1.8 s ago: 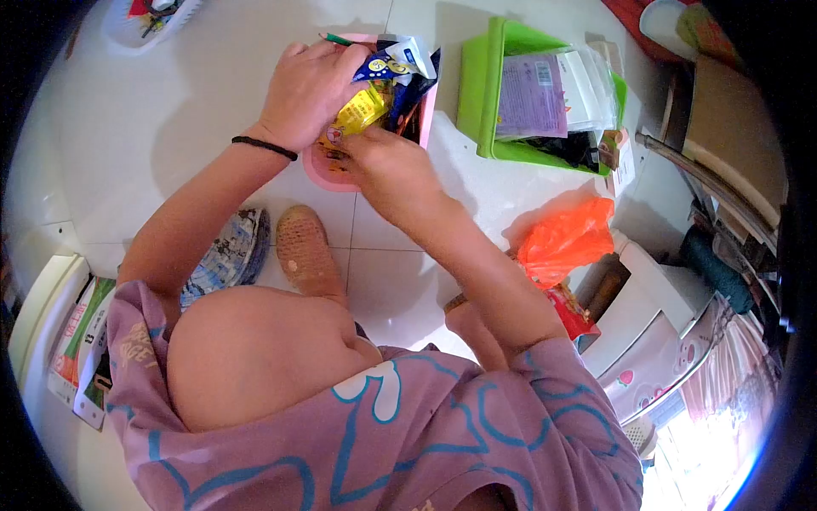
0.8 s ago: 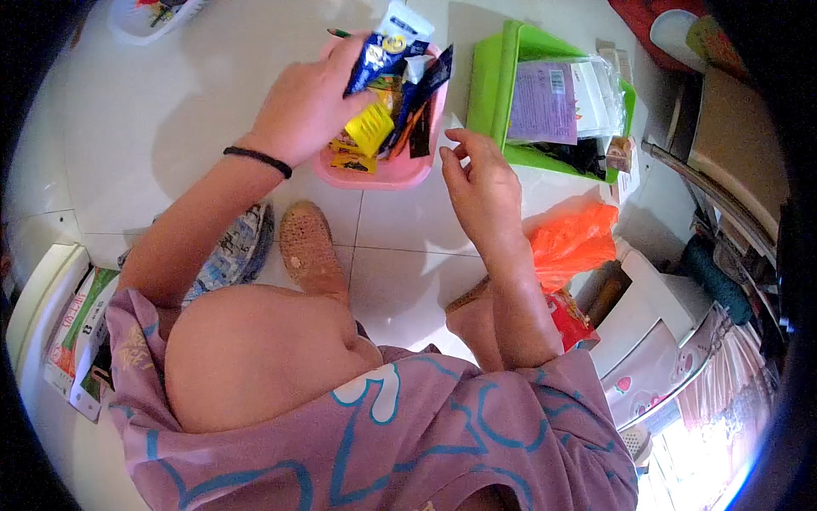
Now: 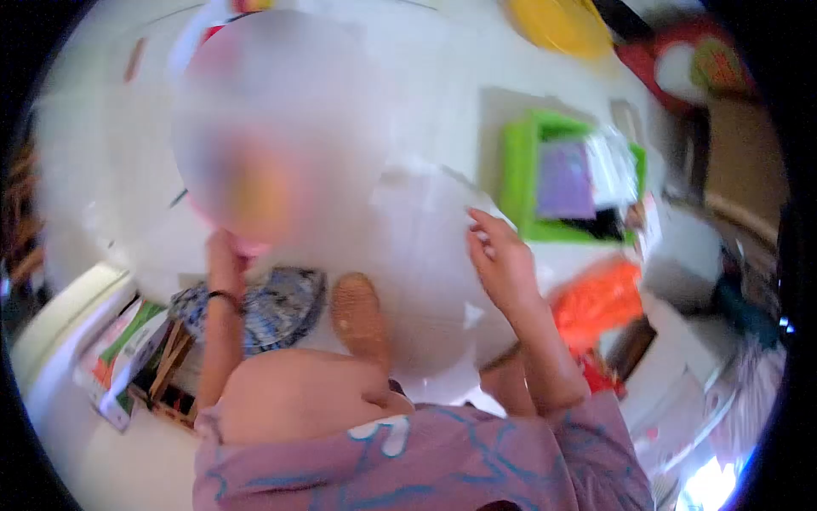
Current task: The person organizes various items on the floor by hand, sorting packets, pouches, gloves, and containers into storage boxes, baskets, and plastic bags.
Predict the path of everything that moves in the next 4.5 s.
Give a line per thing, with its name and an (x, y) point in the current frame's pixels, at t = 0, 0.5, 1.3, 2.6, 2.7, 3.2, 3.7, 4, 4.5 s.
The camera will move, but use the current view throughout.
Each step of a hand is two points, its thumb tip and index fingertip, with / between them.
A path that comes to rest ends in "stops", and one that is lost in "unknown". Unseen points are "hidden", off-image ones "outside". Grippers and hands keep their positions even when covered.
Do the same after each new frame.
small pink basket: (243, 194) (187, 169) stops
orange plastic bag: (597, 304) (597, 304) (591, 299) (552, 312) stops
flat white and pink box: (643, 221) (643, 221) (643, 221) (657, 242) (658, 244) (637, 251) (662, 261) (632, 258) (564, 82)
clear pouch of golden capsules: hidden hidden hidden (624, 246) (624, 246) (601, 256) (643, 283) (612, 288) (566, 104)
left hand: (226, 218)/(240, 220) (195, 197)/(210, 196) (559, 235)/(581, 231) (606, 253)/(596, 244) (616, 239)/(602, 233) (601, 259)/(617, 227) (652, 283)/(649, 239) (626, 285)/(614, 242) (565, 126)/(536, 105)
right hand: (473, 237)/(474, 212) (666, 322)/(666, 313) (573, 323)/(580, 307) (655, 258)/(658, 236) (655, 260)/(652, 236) (641, 262)/(628, 247) (658, 295)/(653, 266) (658, 309)/(637, 285) (641, 307)/(618, 297)

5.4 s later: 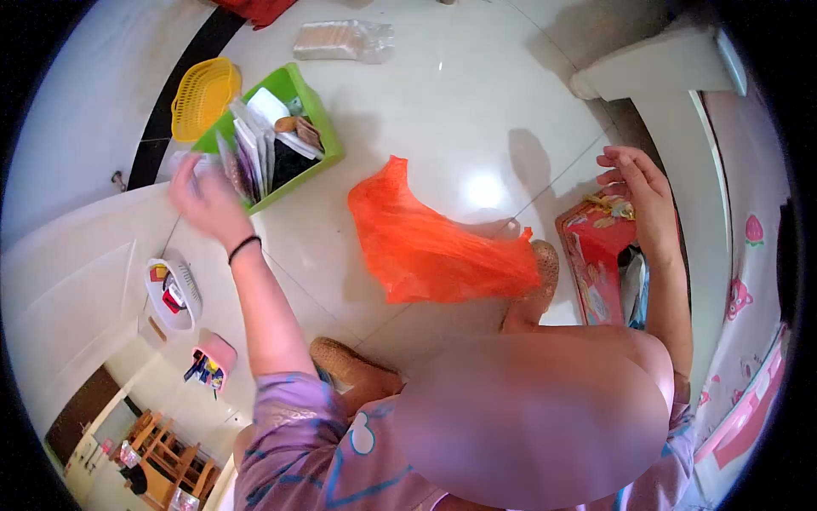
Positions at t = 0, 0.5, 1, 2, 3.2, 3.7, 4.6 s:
clear pack of cotton swabs: (342, 41) (333, 42) (325, 42) (292, 118) (283, 93) stops
red rectangular storage box: (606, 262) (606, 262) (606, 262) (606, 262) (619, 270) (597, 198) (486, 127)
light blue plastic bag: (637, 287) (637, 287) (637, 287) (637, 287) (637, 287) (637, 287) (555, 127)
left hand: (208, 172)/(192, 157) (292, 103)/(295, 91) (256, 152)/(277, 134) (241, 147)/(247, 132) (489, 268)/(495, 258) (477, 266)/(486, 255) (479, 139)/(507, 63)
right hand: (630, 153)/(609, 150) (357, 57)/(339, 30) (335, 50)/(320, 28) (286, 105)/(277, 104) (664, 250)/(665, 241) (615, 131)/(616, 121) (570, 97)/(557, 76)

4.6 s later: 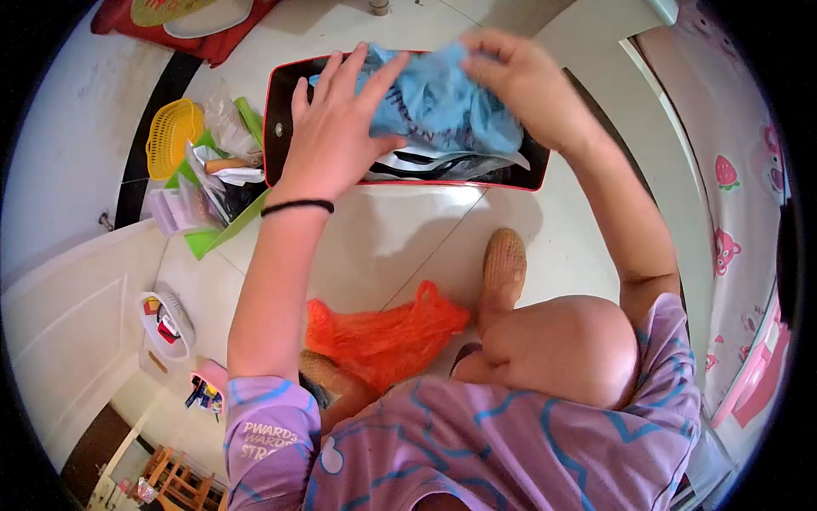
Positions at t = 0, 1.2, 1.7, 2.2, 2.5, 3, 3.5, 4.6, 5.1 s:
light blue plastic bag: (440, 102) (541, 232) stops
white plastic bag with black belts: (440, 161) (440, 161) (416, 125) (401, 120) (390, 117) (674, 141) (592, 175) (601, 246) (601, 246)
dark red cloth pouch with black strap: hidden hidden (347, 87) (347, 87) (347, 87) (347, 87) (347, 87) (445, 183) (371, 168)
left hand: (391, 134)/(397, 56) (328, 38)/(329, 46) (313, 135)/(322, 118) (295, 56)/(292, 53) (281, 51)/(272, 50) (362, 118)/(362, 110) (389, 232)/(392, 225) (366, 201)/(354, 175) (347, 176)/(345, 149)
right hand: (464, 71)/(451, 55) (544, 174)/(515, 147) (523, 135)/(519, 124) (524, 179)/(494, 135) (508, 147)/(496, 129) (754, 244)/(764, 242) (575, 247)/(577, 241) (487, 96)/(452, 124) (541, 65)/(491, 60)

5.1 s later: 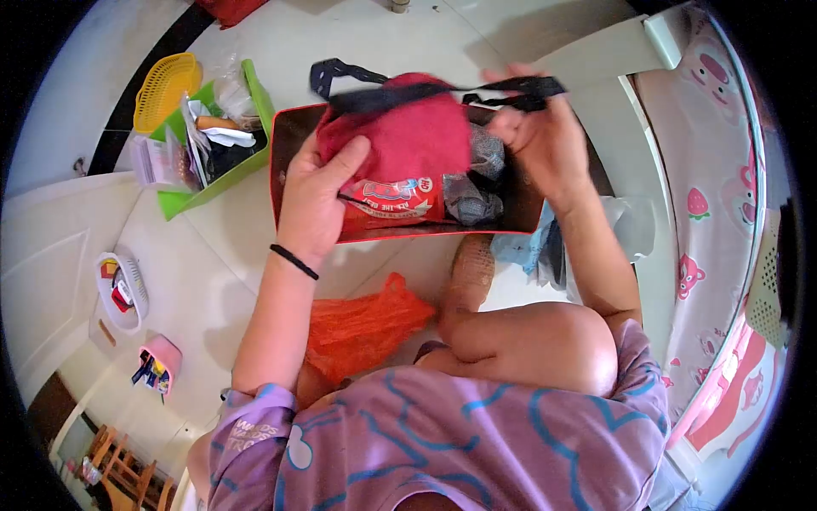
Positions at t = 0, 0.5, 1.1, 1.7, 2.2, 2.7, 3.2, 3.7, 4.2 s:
dark red cloth pouch with black strap: (398, 130) (303, 138) (272, 148) (223, 151) (388, 187) (516, 211) (431, 229) (486, 286) (478, 213)
left hand: (360, 141)/(360, 117) (262, 140)/(271, 121) (229, 136)/(223, 130) (179, 164)/(182, 133) (298, 177)/(330, 127) (509, 315)/(538, 263) (491, 269)/(490, 248) (506, 283)/(516, 244) (502, 203)/(517, 166)
right hand: (552, 81)/(509, 68) (637, 94)/(618, 67) (646, 111)/(644, 103) (604, 150)/(590, 149) (449, 225)/(424, 199) (588, 227)/(571, 171) (495, 262)/(488, 226) (608, 312)/(606, 290) (505, 222)/(485, 176)

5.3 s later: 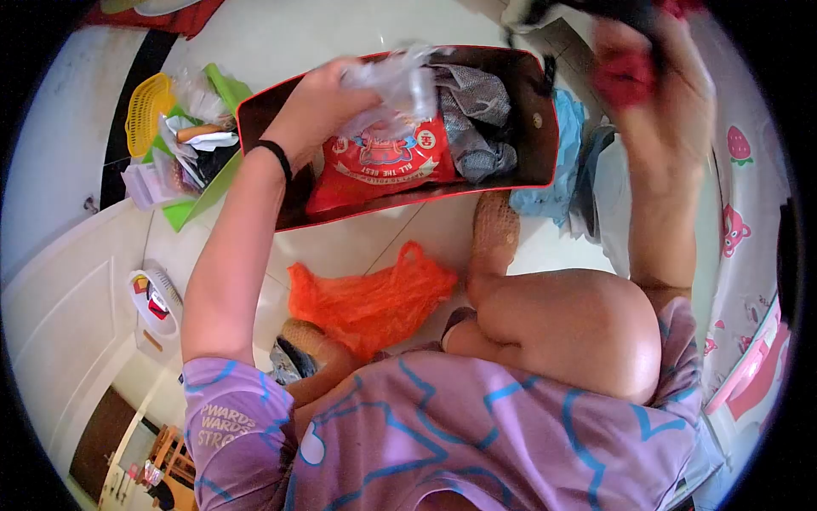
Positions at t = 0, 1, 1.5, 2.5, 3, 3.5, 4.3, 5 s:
dark red cloth pouch with black strap: (632, 66) (682, 34) (703, 48) (722, 80) outside (344, 97) stops
clear plastic zip bags: (393, 92) (641, 47) (665, 53) (706, 50) (448, 16) (246, 183) (364, 141) (349, 140)
red cartoon-printed packet: (380, 160) (382, 137) (376, 77) (354, 125) (369, 145) (386, 159) stops
silver mesh cloth with black trim: (475, 124) (475, 124) (475, 124) (475, 124) (475, 124) (458, 120) (636, 86) (660, 96)
left hand: (373, 99)/(371, 88) (399, 191)/(399, 187) (342, 60)/(341, 47) (342, 119)/(342, 116) (350, 188)/(361, 178) (335, 207)/(331, 206) (331, 131)/(339, 102) (429, 115)/(422, 106)
right hand: (671, 30)/outside (646, 35)/(639, 9) (666, 46)/(659, 25) unknown

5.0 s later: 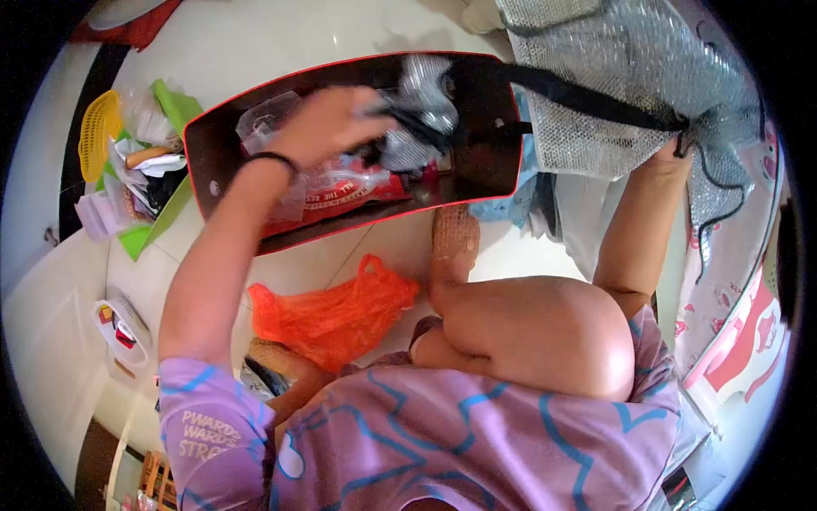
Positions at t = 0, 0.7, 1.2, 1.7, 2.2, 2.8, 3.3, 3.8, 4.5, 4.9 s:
red rectangular storage box: (357, 147) (357, 147) (357, 147) (357, 147) (357, 147) (356, 154) (359, 138) (323, 62) stops
light blue plastic bag: (513, 192) (513, 192) (513, 192) (513, 192) (513, 192) (513, 192) (513, 192) (495, 156) (457, 142) (453, 219)
clear plastic zip bags: (300, 160) (300, 160) (301, 164) (317, 160) (283, 137) (279, 82) stops
silver mesh cloth with black trim: (625, 96) (442, 130) (411, 114) (421, 135) (435, 135) stops
left hand: (383, 129)/(375, 118) (396, 161)/(390, 122) (281, 174)/(286, 145) (286, 151)/(283, 133) (388, 144)/(402, 118) (294, 214)/(290, 207) (291, 226)/(318, 203) (357, 177)/(373, 143) (484, 161)/(482, 164) (447, 248)/(445, 219)
right hand: (666, 96)/(651, 82) (445, 132)/(454, 118) (435, 153)/(416, 144) (434, 179)/(413, 182) (408, 199)/(385, 192) (544, 64)/(532, 37) (496, 134)/(492, 129) (525, 155)/(531, 145) (473, 170)/(484, 150) (604, 106)/(575, 93)

